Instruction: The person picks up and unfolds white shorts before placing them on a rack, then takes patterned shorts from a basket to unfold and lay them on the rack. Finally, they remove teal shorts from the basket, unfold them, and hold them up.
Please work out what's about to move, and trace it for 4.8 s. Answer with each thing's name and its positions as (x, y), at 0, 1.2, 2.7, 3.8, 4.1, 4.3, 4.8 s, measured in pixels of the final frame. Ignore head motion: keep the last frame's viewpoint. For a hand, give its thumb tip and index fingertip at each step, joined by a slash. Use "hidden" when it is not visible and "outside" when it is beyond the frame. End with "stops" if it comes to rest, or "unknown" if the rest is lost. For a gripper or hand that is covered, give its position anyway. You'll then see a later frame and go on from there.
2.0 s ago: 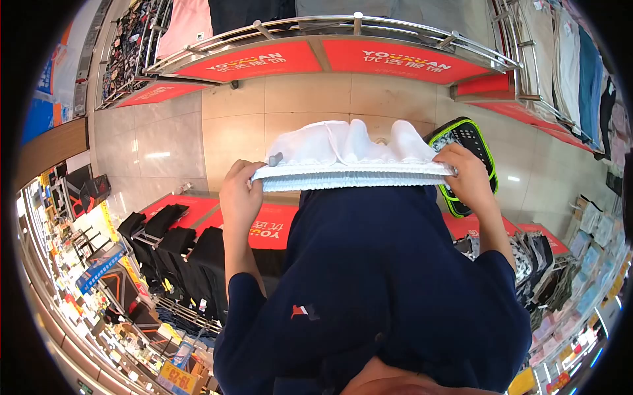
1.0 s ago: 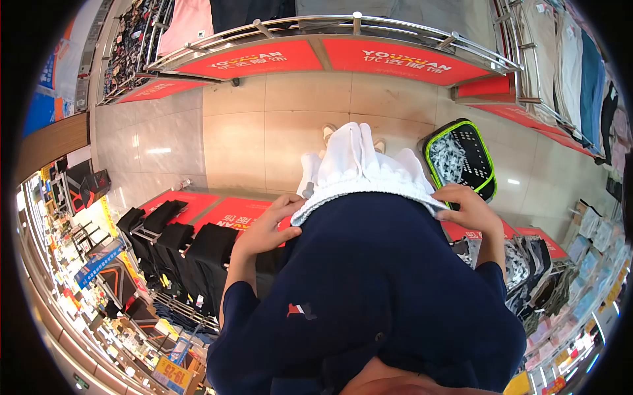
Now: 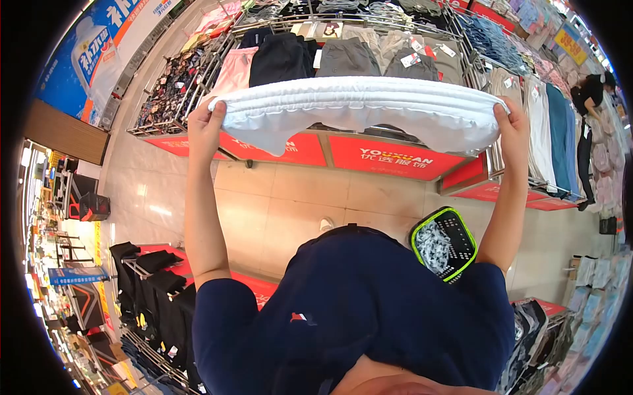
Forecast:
white drawstring shorts: (358, 107) (363, 166) (355, 167) (345, 180) (337, 176) (339, 160) (354, 146)
left hand: (223, 100)/(233, 103) (230, 135)/(237, 133) (349, 157)/(342, 165) (332, 166)/(337, 154) (319, 156)/(324, 143) (294, 140)/(297, 129) (312, 110)/(318, 105)
right hand: (495, 105)/(488, 99) (469, 154)/(462, 151) (357, 165)/(364, 167) (372, 176)/(369, 161) (371, 188)/(360, 165) (385, 157)/(382, 141) (393, 145)/(391, 134)

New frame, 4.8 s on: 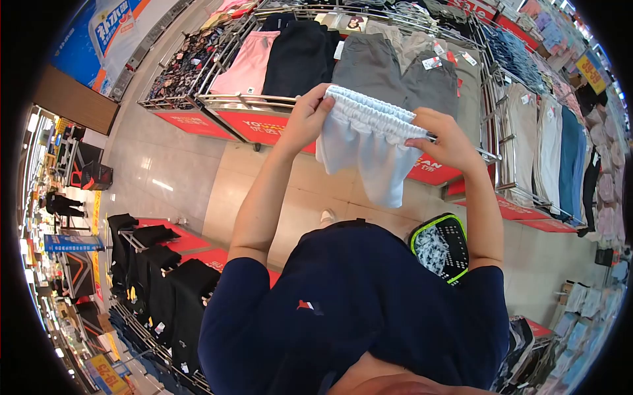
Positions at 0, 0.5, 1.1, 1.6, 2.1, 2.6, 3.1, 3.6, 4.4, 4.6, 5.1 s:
white drawstring shorts: (372, 139) (372, 164) (342, 161) (333, 169) (366, 135) (402, 117) (423, 128) (434, 134) (434, 137) (433, 136) (431, 128)
left hand: (333, 98)/(340, 94) (362, 93)/(373, 98) (376, 92)/(390, 92) (376, 101)/(384, 100) (312, 111)/(320, 112) (353, 135)/(363, 135) (374, 145)/(386, 151) (393, 162)/(397, 150) (376, 142)/(369, 122) (377, 143)/(378, 125) (342, 132)/(339, 124)
right hand: (411, 144)/(411, 132) (430, 193)/(402, 175) (392, 148)/(372, 149) (366, 149)/(351, 146) (408, 96)/(407, 80) (431, 87)/(438, 76) (452, 101)/(458, 89) (470, 114)/(470, 98) (482, 115)/(480, 98) (482, 117)/(480, 99) (482, 110)/(483, 94)

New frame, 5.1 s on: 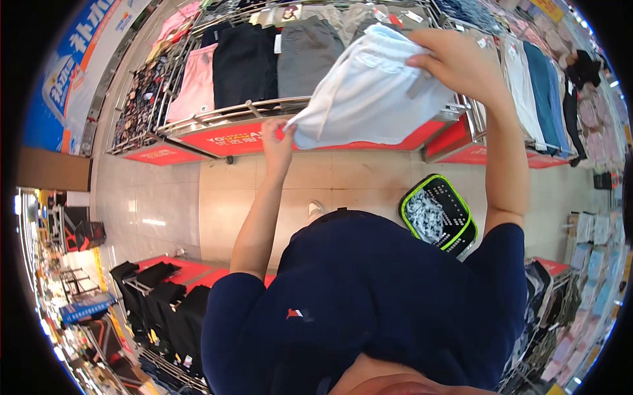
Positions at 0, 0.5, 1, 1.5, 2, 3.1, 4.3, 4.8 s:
white drawstring shorts: (373, 94) (375, 82) (352, 79) (305, 238) (184, 136) (162, 70) (191, 87) (182, 83)
left hand: (290, 125)/(284, 118) (275, 110)/(270, 110) (277, 141)/(274, 138) (232, 232)/(231, 223) (181, 185)/(186, 182) (154, 114)/(156, 114) (165, 119)/(167, 120) (189, 75)/(191, 62)
right hand: (416, 58)/(414, 40) (425, 17)/(429, 9) (411, 36)/(405, 17) (337, 247)/(321, 238) (153, 112)/(155, 103) (155, 46)/(160, 39) (192, 60)/(196, 57) (190, 54)/(192, 49)

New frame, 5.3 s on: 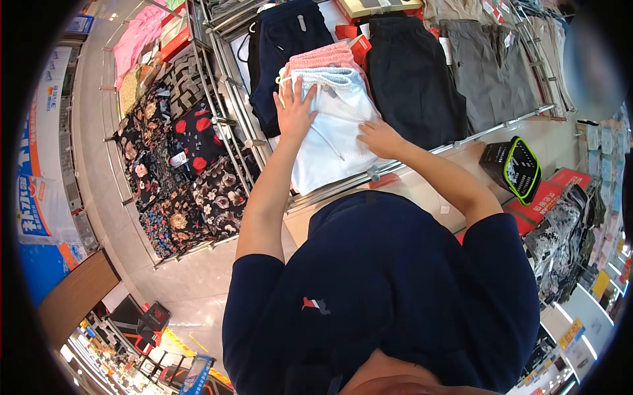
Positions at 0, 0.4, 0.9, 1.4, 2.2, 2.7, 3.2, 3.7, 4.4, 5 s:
white drawstring shorts: (331, 133) (334, 133) (333, 132) (334, 137) (332, 130) (344, 124) (344, 124) (344, 124) hidden hidden
left hand: (316, 111)/(316, 86) (312, 94)/(313, 69) (309, 94)/(309, 68) (326, 127)/(326, 102) (305, 186)/(304, 162) (331, 187)/(334, 169) (433, 183)/(437, 163) (419, 163)/(409, 153) (526, 181)/(523, 182) (521, 178)/(519, 179)
right hand: (372, 143)/(354, 131) (340, 95)/(329, 71) (339, 95)/(325, 70) (354, 133)/(334, 122) (382, 153)/(378, 147) (421, 175)/(416, 169) (431, 248)/(430, 248) (468, 238)/(467, 235) (519, 196)/(517, 195) (502, 173)/(502, 172)

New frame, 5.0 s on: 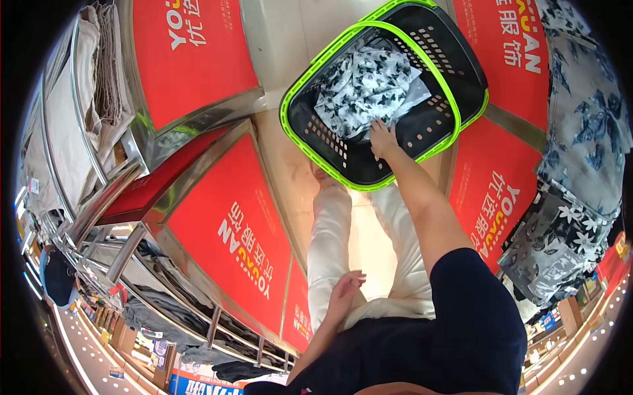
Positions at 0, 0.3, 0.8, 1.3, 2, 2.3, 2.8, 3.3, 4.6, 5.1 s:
black-and-white patterned shorts: (366, 89) (373, 146) hidden hidden hidden hidden hidden hidden hidden hidden
left hand: (357, 282)/(361, 273) (343, 247)/(366, 236) outside/(434, 394) outside outside outside outside outside unknown
right hand: (375, 144)/(373, 135) (376, 192)/(376, 188) outside unknown

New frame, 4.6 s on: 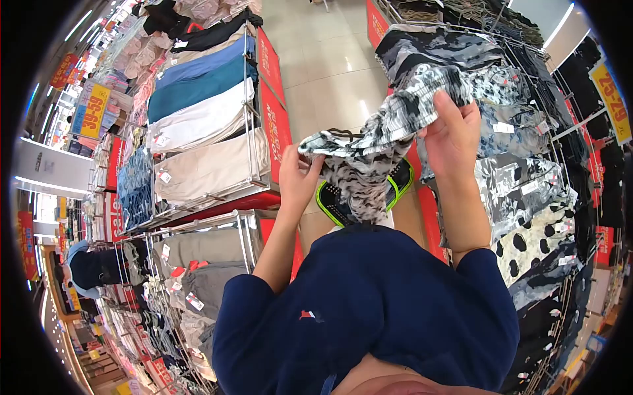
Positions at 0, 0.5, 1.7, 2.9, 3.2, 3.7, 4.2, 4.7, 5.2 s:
black-and-white patterned shorts: (374, 150) (407, 167) (295, 265) (301, 326) (271, 347) (337, 339) (391, 343) (397, 342) (389, 348)
left hand: (322, 160)/(313, 148) (353, 186)/(372, 190) (267, 262)/(255, 245) (226, 272)/(230, 263) (217, 284)/(228, 264) (345, 319)/(354, 293) (369, 353)/(376, 325) (301, 333)/(306, 321) (256, 333)/(266, 322)
right hand: (437, 92)/(432, 82) (415, 150)/(415, 132) (331, 289)/(333, 253) (394, 343)/(381, 332) outside/(259, 383) (380, 334)/(379, 298) (451, 317)/(450, 306) (480, 314)/(484, 305) (489, 316)/(487, 304)

